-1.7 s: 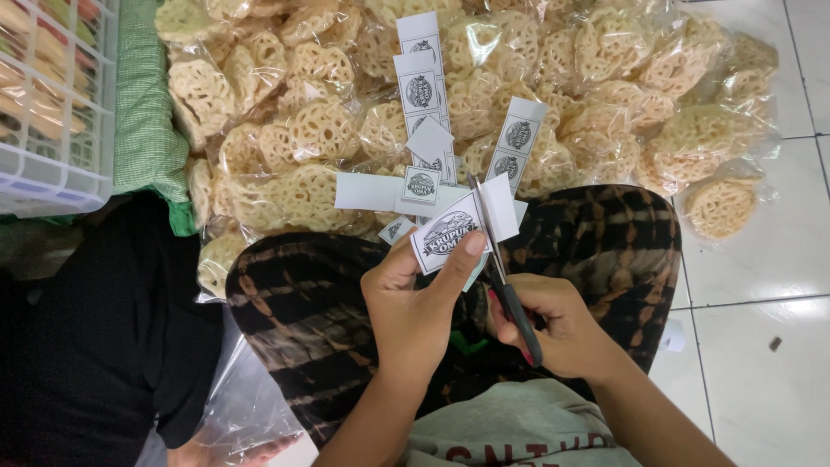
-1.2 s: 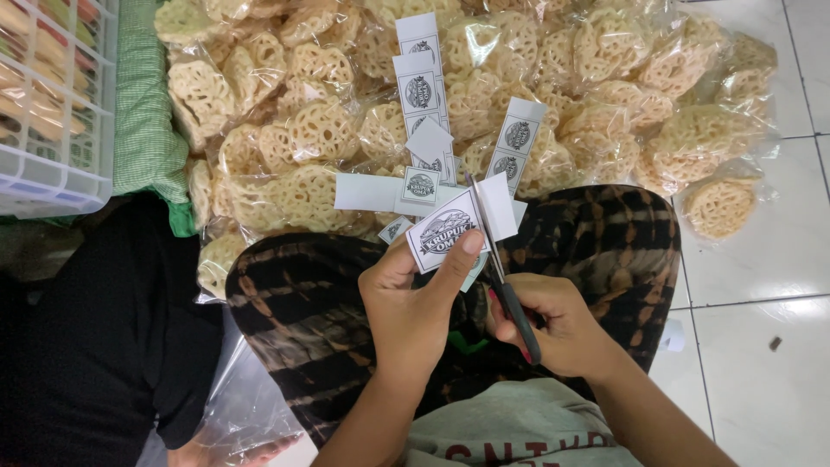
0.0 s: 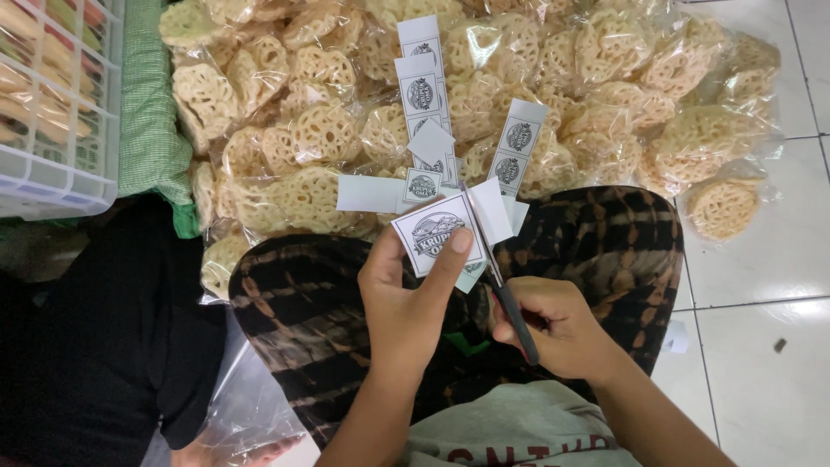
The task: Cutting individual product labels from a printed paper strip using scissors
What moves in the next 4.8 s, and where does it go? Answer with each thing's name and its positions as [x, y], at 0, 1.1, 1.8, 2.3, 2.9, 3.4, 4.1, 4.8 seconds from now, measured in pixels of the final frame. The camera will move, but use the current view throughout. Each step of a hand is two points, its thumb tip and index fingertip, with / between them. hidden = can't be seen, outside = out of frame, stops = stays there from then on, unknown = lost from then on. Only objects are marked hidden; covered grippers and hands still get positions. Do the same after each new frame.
black and red scissors: [494, 270] [490, 278] [670, 210] [757, 313] [690, 213] [601, 146] [679, 255] [670, 257]
single square paper label: [436, 236] [432, 230] [466, 244] [411, 213] hidden hidden hidden hidden
small blank paper scrap: [490, 211] [476, 237] [603, 238] hidden hidden hidden hidden hidden
printed paper label strip: [507, 171] [507, 171] [507, 171] [507, 171] [507, 171] [559, 134] [524, 235] [488, 243]
printed paper label strip: [425, 130] [425, 130] [425, 130] [425, 130] [425, 130] [405, 107] [425, 134] [425, 134]
left hand: [475, 240]/[450, 218] [459, 220]/[466, 231] [480, 246]/[475, 229] [407, 213]/[401, 202] [398, 198]/[377, 175] [396, 202]/[388, 193] [526, 255]/[494, 214] [498, 268]/[513, 223]
right hand: [486, 329]/[508, 344] [491, 337]/[512, 353] [622, 248]/[630, 245] [723, 318]/[732, 341] [631, 224]/[643, 220] [583, 141]/[588, 155] [581, 231]/[619, 261] [547, 283]/[603, 290]

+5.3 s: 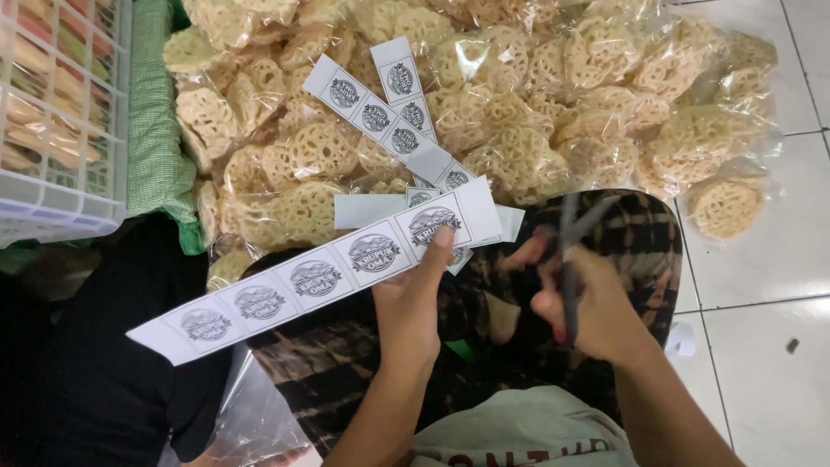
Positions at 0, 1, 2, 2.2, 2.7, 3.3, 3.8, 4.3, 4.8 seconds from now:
black and red scissors: [568, 253] [511, 284] [511, 285] [510, 285] [510, 284] [509, 282] [510, 279] stops
printed paper label strip: [316, 279] [321, 309] [323, 311] [320, 309] [321, 308] [317, 308] [316, 305] stops
left hand: [456, 234]/[429, 219] [478, 264]/[472, 246] [479, 265]/[474, 249] [479, 263]/[472, 246] [476, 264]/[466, 244] [476, 262]/[464, 239] [476, 260]/[462, 233] stops
right hand: [527, 288]/[536, 284] [521, 355]/[497, 344] [520, 358]/[498, 345] [518, 359]/[502, 344] [516, 357]/[504, 346] [512, 355]/[507, 349] [509, 354]/[510, 350] [508, 349]/[516, 351] [494, 346]/[517, 347]

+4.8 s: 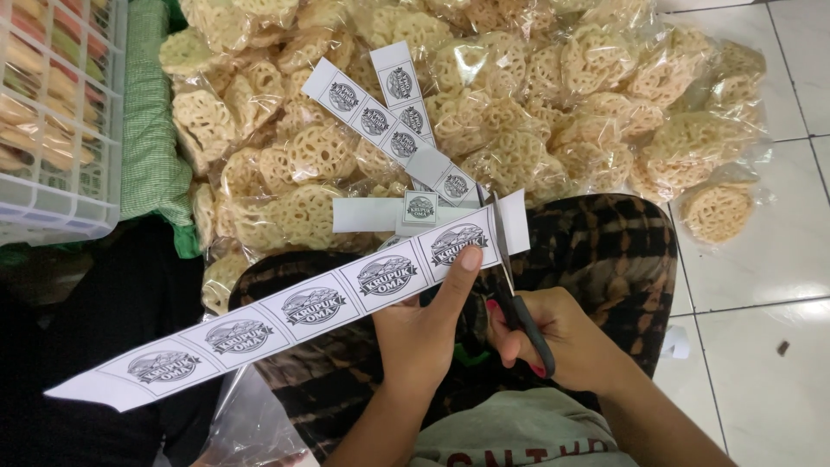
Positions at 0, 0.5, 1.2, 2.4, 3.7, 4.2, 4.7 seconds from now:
black and red scissors: [504, 279] [504, 277] [502, 278] [501, 277] [489, 197] [498, 208] [514, 194]
printed paper label strip: [313, 307] [311, 307] [314, 307] [311, 305] [267, 279] stops
printed paper label strip: hidden hidden hidden hidden [466, 253] [466, 279] [479, 273]
left hand: [471, 262]/[455, 235] [469, 263]/[452, 237] [470, 264]/[451, 236] [468, 263]/[449, 233] [433, 266]/[390, 229] [432, 266]/[396, 229] [427, 267]/[386, 229]
right hand: [490, 350]/[513, 351] [488, 349]/[512, 352] [493, 345]/[513, 348] [489, 336]/[506, 353] [496, 220]/[502, 211] [506, 230]/[508, 221] [507, 222]/[512, 221]

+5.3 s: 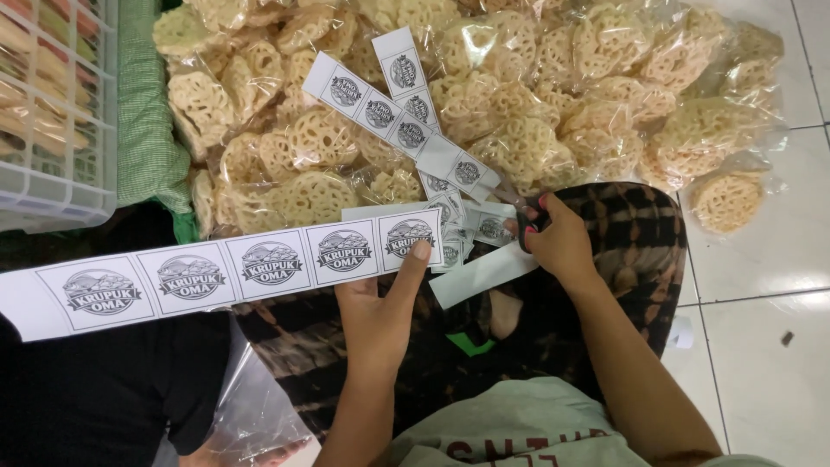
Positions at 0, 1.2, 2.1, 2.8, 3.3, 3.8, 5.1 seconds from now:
black and red scissors: [521, 205] [550, 193] [531, 143] [533, 285] [537, 290] [530, 300] [497, 268]
printed paper label strip: [270, 263] [246, 295] [253, 271] [322, 235] [340, 233] [362, 245] [360, 193]
printed paper label strip: [410, 135] [410, 135] [447, 138] [432, 150] stops
printed paper label strip: [485, 274] [374, 200] stops
left hand: [432, 256]/[393, 215] [387, 239]/[377, 221] [390, 249]/[364, 230] [385, 249]/[370, 233] [405, 257]/[390, 240] [424, 272]/[416, 259] [433, 221]/[425, 201]
right hand: [512, 226]/[529, 218] [504, 193]/[531, 199] [511, 161]/[518, 169] [512, 315]/[523, 317] [522, 322]/[534, 316] [536, 341]/[536, 333] [507, 329]/[468, 292]

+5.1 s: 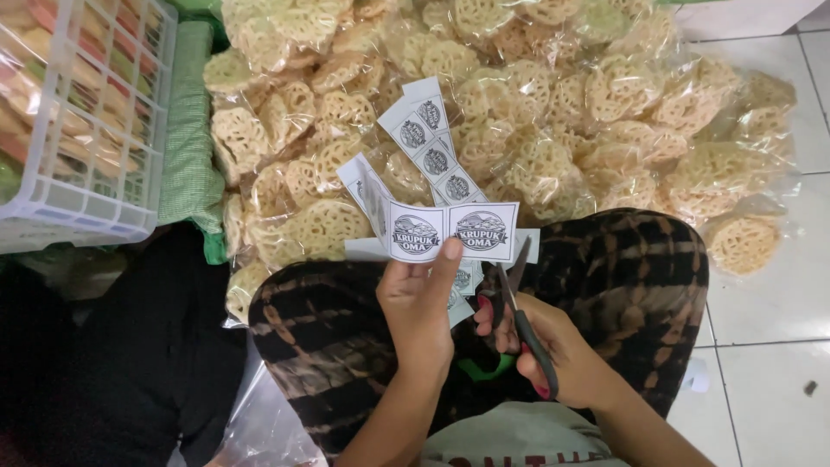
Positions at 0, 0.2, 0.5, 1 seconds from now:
black and red scissors: [511, 298] [515, 289] [558, 249] [651, 264]
printed paper label strip: [386, 223] [389, 221] [384, 239] [443, 242]
left hand: [452, 251]/[446, 232] [453, 252]/[447, 234] [437, 251]/[429, 227] [493, 279]/[493, 266]
right hand: [519, 356]/[484, 322] [525, 339]/[489, 309] [533, 289]/[538, 260] [551, 279]/[578, 283]

